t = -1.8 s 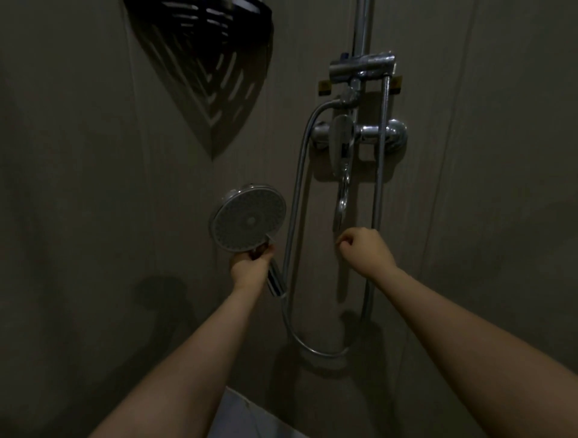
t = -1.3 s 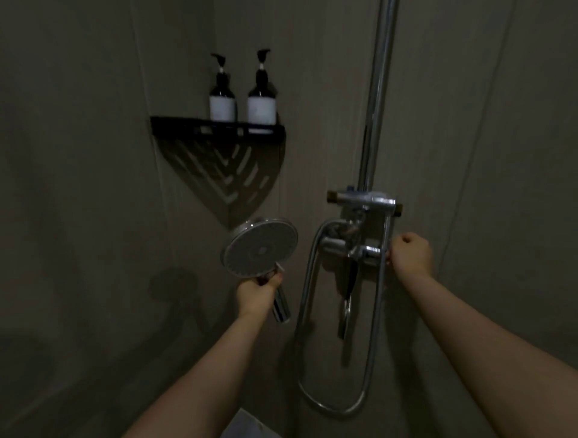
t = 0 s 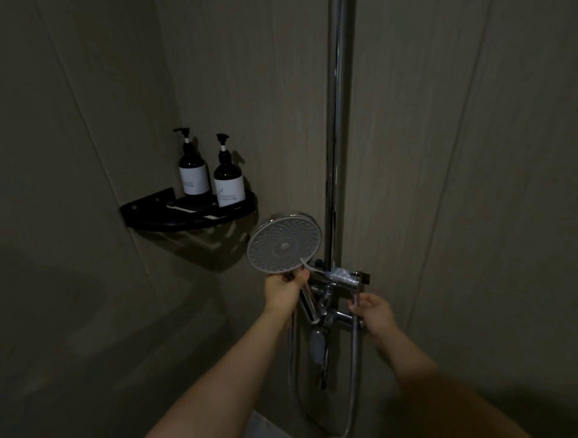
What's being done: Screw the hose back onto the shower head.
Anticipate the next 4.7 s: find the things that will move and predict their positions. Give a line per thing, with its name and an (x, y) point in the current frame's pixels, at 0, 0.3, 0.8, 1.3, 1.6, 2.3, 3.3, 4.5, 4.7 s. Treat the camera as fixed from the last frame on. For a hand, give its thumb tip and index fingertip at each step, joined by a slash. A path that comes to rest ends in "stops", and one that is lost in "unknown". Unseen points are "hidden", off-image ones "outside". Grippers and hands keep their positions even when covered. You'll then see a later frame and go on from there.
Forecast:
round chrome shower head: (286, 249) (291, 256) (287, 255) (268, 242) (198, 194) (30, 170) (34, 183) (58, 179) (51, 181)
flexible metal shower hose: (350, 417) (338, 429) (355, 406) (339, 407) (348, 387) (277, 365) (288, 365) (283, 374) (279, 370)
left hand: (305, 274)/(300, 268) (310, 281)/(305, 274) (306, 283)/(302, 273) (290, 268)/(287, 264) (234, 223)/(234, 224) (107, 196)/(106, 205) (109, 210)/(108, 216) (121, 212)/(122, 214) (119, 210)/(120, 213)
right hand: (348, 310)/(350, 303) (349, 300)/(350, 298) (348, 275)/(347, 268) (370, 242)/(365, 241) (304, 276)/(291, 259) (201, 291)/(197, 287) (181, 300)/(189, 288) (181, 296)/(176, 323) (177, 307)/(189, 306)

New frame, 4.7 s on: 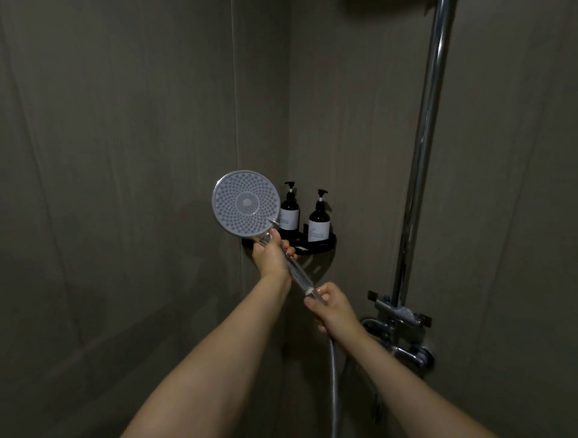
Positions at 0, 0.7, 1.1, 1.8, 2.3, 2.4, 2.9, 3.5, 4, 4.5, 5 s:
round chrome shower head: (250, 210) (248, 217) (247, 218) (243, 218) (242, 219) (243, 218) (248, 215) (248, 216) (247, 220) (252, 219) (257, 220)
flexible metal shower hose: (334, 397) (335, 401) (344, 402) (339, 404) (348, 402) (348, 400) (342, 400) (347, 408) (343, 412) (348, 415) (341, 416)
left hand: (277, 232)/(279, 233) (276, 236)/(276, 241) (276, 237)/(276, 240) (272, 237)/(272, 242) (272, 236)/(272, 242) (273, 236)/(274, 240) (277, 233)/(278, 238) (277, 235)/(277, 239) (277, 237)/(279, 240) (281, 238)/(282, 242) (284, 240)/(285, 245)
right hand: (304, 297)/(311, 298) (312, 284)/(304, 303) (313, 288)/(308, 303) (297, 303)/(311, 298) (301, 297)/(309, 296) (309, 288)/(309, 299) (314, 284)/(309, 300) (300, 303)/(312, 296) (305, 304)/(314, 301) (303, 302)/(311, 305) (300, 306)/(305, 309)

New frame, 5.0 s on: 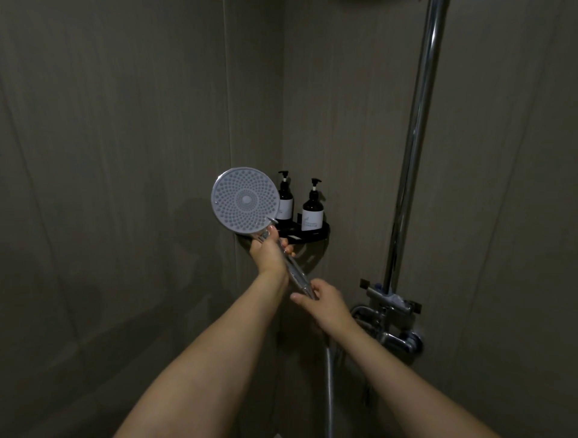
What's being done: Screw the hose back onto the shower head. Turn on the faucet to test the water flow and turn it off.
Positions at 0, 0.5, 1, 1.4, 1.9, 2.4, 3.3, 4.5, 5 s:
round chrome shower head: (249, 208) (261, 206) (261, 208) (266, 215) (268, 239) (295, 281) (309, 295) (313, 302) (308, 301)
flexible metal shower hose: (330, 397) (327, 397) (337, 401) (327, 405) outside outside outside stops
left hand: (276, 228)/(277, 233) (283, 232)/(284, 234) (285, 233)/(286, 236) (286, 241)/(288, 243) (287, 263)/(287, 270) (302, 314)/(311, 309) (311, 329)/(314, 320) (316, 335)/(321, 330) (312, 332)/(317, 328)
right hand: (291, 292)/(297, 295) (288, 304)/(294, 307) (293, 301)/(296, 300) (294, 308)/(297, 308) (287, 333)/(292, 334) (302, 371)/(317, 373) (372, 318)/(375, 331) (377, 325)/(379, 331) (376, 320)/(378, 323)

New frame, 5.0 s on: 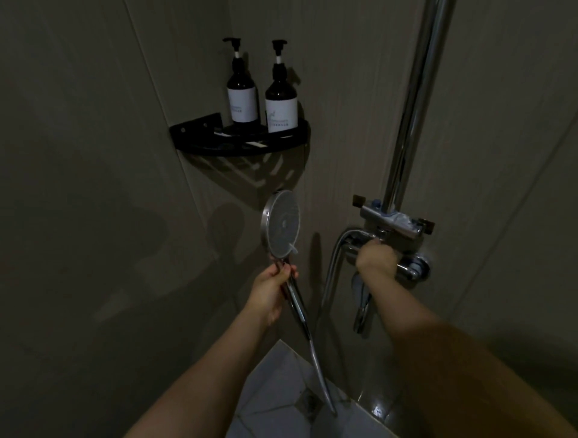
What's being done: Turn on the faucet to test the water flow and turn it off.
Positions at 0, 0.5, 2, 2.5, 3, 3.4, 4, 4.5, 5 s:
round chrome shower head: (282, 230) (282, 230) (239, 282) (234, 283) (235, 281) (236, 282) (237, 280) (229, 278) (222, 279)
left hand: (289, 268)/(294, 264) (289, 267)/(293, 263) (247, 315)/(240, 320) (242, 316)/(237, 318) (243, 314)/(238, 316) (245, 316)/(239, 320) (246, 313)/(243, 314) (235, 314)/(236, 316) (228, 316)/(228, 318)
right hand: (373, 247)/(375, 248) (377, 252)/(370, 251) (357, 296)/(356, 299) (355, 294)/(355, 300) (356, 294)/(356, 297) (356, 295)/(355, 296) (358, 294)/(360, 294) stops

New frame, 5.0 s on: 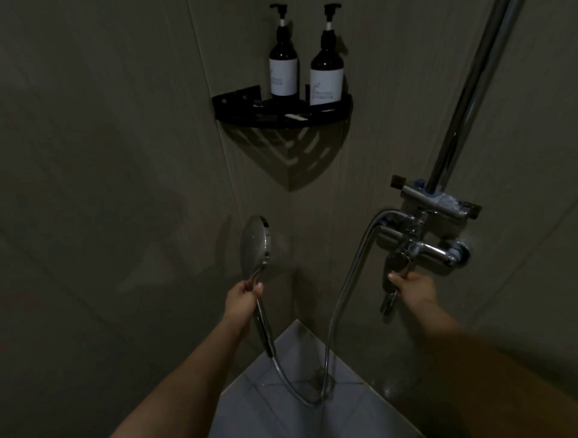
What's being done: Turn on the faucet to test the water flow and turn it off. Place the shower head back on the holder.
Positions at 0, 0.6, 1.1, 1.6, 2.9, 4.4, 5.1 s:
round chrome shower head: (256, 251) (252, 252) (255, 251) (258, 249) (310, 220) (571, 148) outside
chrome shower head holder: (435, 200) (435, 200) (435, 200) (435, 200) hidden (433, 207) (443, 210)
left hand: (260, 286)/(261, 288) (258, 285)/(259, 285) (261, 284)/(263, 285) (264, 283)/(265, 285) (312, 263)/(304, 264) (420, 191)/(414, 169) (423, 199)/(428, 186)
right hand: (389, 277)/(392, 278) (389, 276)/(392, 278) (388, 282)/(393, 280) (389, 287)/(393, 282) (323, 194)/(333, 196) outside outside

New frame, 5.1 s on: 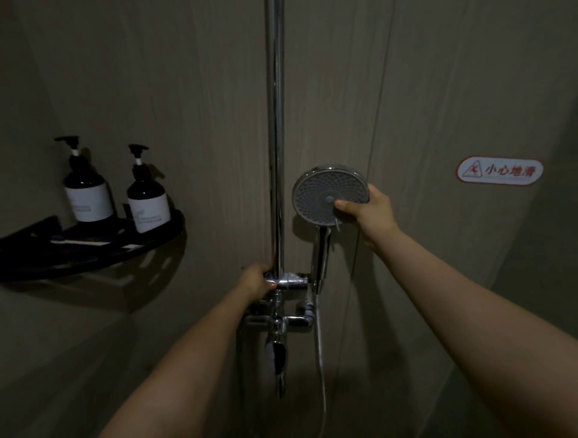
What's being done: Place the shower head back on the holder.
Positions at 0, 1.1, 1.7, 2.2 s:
round chrome shower head: (330, 202) (313, 184) (314, 183) (315, 203)
right hand: (334, 205)/(342, 185) (318, 187)/(324, 169) (320, 190)/(326, 172) (321, 208)/(327, 190)

